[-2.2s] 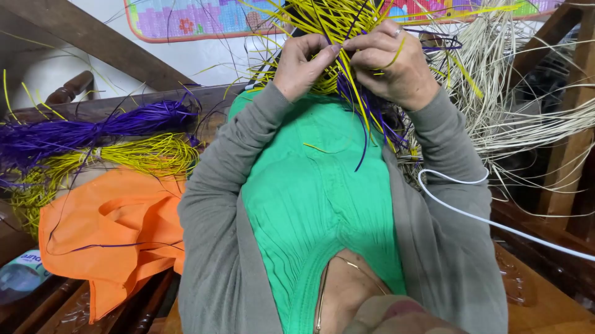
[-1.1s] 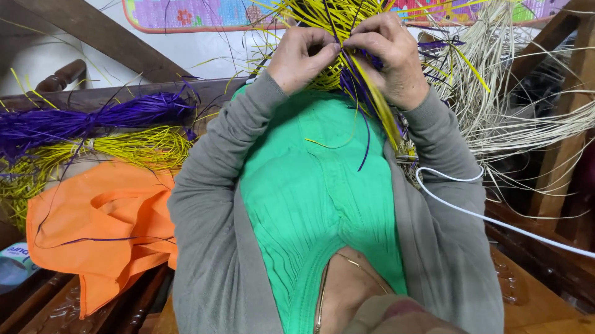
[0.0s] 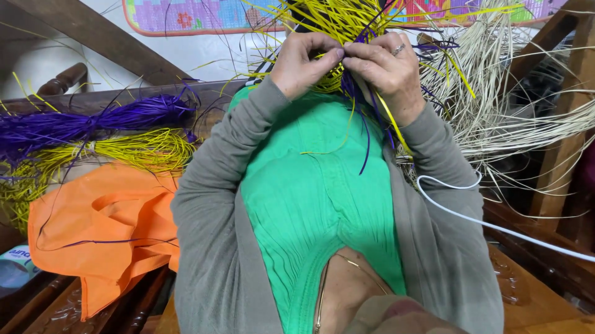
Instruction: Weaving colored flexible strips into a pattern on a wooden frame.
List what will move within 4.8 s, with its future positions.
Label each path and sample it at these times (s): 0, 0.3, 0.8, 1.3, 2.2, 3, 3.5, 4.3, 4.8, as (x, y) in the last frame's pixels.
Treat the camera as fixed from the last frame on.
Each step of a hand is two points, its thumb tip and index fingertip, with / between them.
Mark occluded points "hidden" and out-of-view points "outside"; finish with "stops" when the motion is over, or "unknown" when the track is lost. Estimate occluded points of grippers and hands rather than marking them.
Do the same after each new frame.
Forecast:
left hand: (340, 51)/(343, 56) (340, 59)/(337, 60) (340, 51)/(344, 54) (345, 59)/(345, 63) (347, 59)/(342, 59) (341, 54)/(343, 50) (336, 51)/(341, 56) (169, 115)/(162, 130) unknown
right hand: (346, 63)/(344, 60) (344, 43)/(349, 46) (348, 65)/(349, 56) (352, 44)/(354, 43) (353, 71)/(354, 69) (344, 65)/(356, 58) (346, 67)/(357, 63) (385, 38)/(389, 39) (394, 39)/(400, 36)

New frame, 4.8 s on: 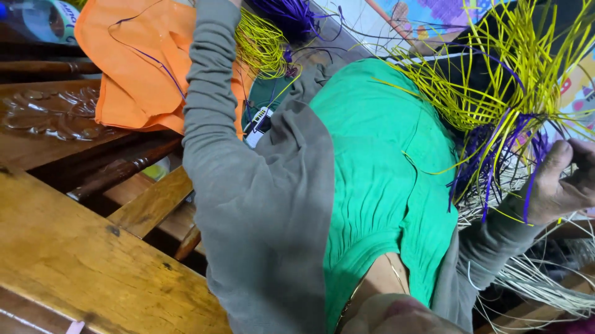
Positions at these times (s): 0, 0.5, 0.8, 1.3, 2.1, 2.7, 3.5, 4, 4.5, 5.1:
yellow and purple woven piece: (497, 100) (497, 100) (497, 100) (497, 100) (508, 105) (538, 107) (500, 100) (504, 95) (516, 102) (511, 92)
long purple strip: (149, 58) (149, 58) (172, 10) (165, 43) (577, 140) outside (583, 200) hidden hidden (564, 108)
right hand: (570, 142)/(569, 143) (577, 144)/(577, 147) outside outside (568, 124)/(590, 113) (572, 155)/(574, 147) outside unknown

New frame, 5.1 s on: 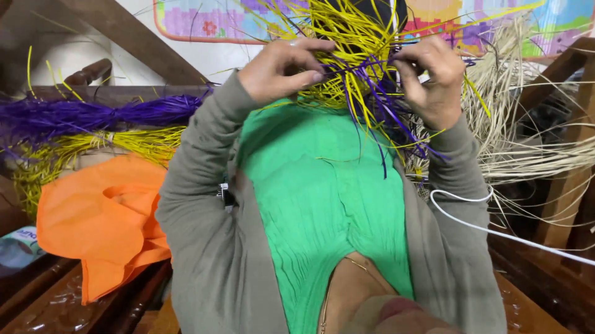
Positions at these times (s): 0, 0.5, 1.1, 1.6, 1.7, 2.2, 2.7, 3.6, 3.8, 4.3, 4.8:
yellow and purple woven piece: (353, 58) (358, 54) (371, 58) (371, 58) (371, 58) (371, 58) (371, 58) (366, 57) (360, 55) (361, 56) (355, 59)
long purple strip: (364, 63) (298, 73) (354, 104) (419, 68) (425, 68) (427, 71) (408, 65) (421, 61) (425, 60) (422, 61) (357, 64)
long purple strip: hidden hidden hidden (275, 82) (265, 82) (224, 90) (130, 108) (98, 165) stops
left hand: (320, 77)/(323, 77) (208, 84)/(210, 86) (346, 111)/(347, 102) (240, 86)/(243, 83) (224, 85)/(228, 81) (187, 97)/(184, 103) (118, 110)/(110, 114) (336, 78)/(338, 52) (348, 77)/(340, 65) (339, 67)/(340, 68) (339, 69)/(328, 71)
right hand: (397, 56)/(397, 59) (398, 60)/(398, 62) (357, 109)/(358, 100) (441, 68)/(443, 70) (447, 67)/(449, 69) (457, 78)/(459, 76) (416, 77)/(417, 75) (475, 61)/(471, 63) (480, 58)/(476, 59) (485, 54)/(483, 63) (367, 69)/(375, 56)

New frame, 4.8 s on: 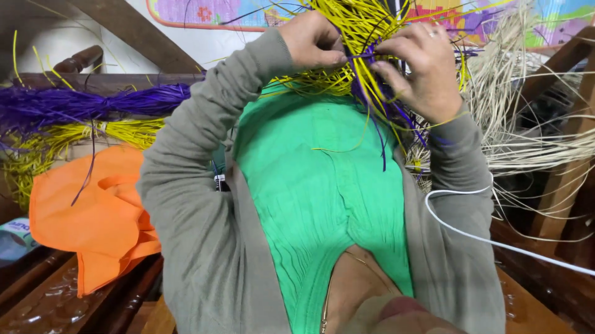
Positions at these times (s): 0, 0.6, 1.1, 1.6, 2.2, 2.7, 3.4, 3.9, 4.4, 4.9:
long purple strip: (361, 56) (374, 53) (349, 60) (330, 65) (313, 68) (316, 72) (310, 72) (331, 68) (356, 61) (355, 64)
left hand: (341, 61)/(330, 63) (332, 67)/(326, 67) (335, 65)/(329, 66) (304, 75)/(295, 71) (270, 86)/(265, 84) (267, 93)/(261, 93) (259, 95)/(256, 92) (305, 76)/(295, 81) (352, 66)/(351, 67) (352, 63)/(347, 69)
right hand: (371, 62)/(380, 48) (424, 36)/(427, 39) (363, 55)/(366, 50) (361, 55)/(365, 47) (368, 54)/(366, 40) (368, 55)/(367, 43) (368, 52)/(369, 42) (365, 56)/(365, 47) (366, 59)/(364, 51) (363, 65)/(355, 65)

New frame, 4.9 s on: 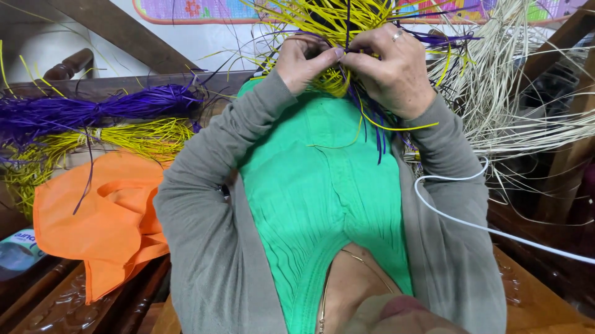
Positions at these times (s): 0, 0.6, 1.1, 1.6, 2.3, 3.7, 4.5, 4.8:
left hand: (341, 51)/(336, 58) (342, 53)/(340, 46) (341, 50)/(330, 60) (340, 59)/(350, 50) (344, 48)/(324, 58) (349, 58)/(347, 60) (347, 53)/(352, 57) (346, 50)/(353, 49)
right hand: (350, 54)/(342, 55) (366, 44)/(376, 41) (333, 110)/(347, 106) (322, 74)/(318, 73) (347, 104)/(353, 98) (355, 57)/(355, 49) stops

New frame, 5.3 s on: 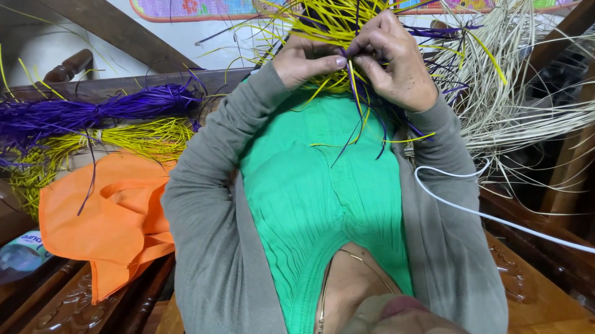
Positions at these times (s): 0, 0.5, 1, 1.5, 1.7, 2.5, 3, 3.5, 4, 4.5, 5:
left hand: (343, 64)/(347, 55) (349, 53)/(352, 39) (345, 57)/(349, 44) (345, 56)/(351, 48) (347, 58)/(351, 50) (350, 60)/(350, 58) (355, 60)/(358, 49) (351, 55)/(355, 47) (353, 56)/(356, 42) (354, 53)/(356, 37) (350, 46)/(354, 42)
right hand: (358, 55)/(351, 50) (355, 54)/(358, 45) (354, 57)/(359, 55) (353, 65)/(357, 60) (356, 67)/(364, 63) (363, 66)/(362, 64) (364, 57)/(357, 51) (364, 50)/(365, 41) (360, 43)/(360, 41) (355, 30)/(357, 33) (362, 73)/(364, 61)

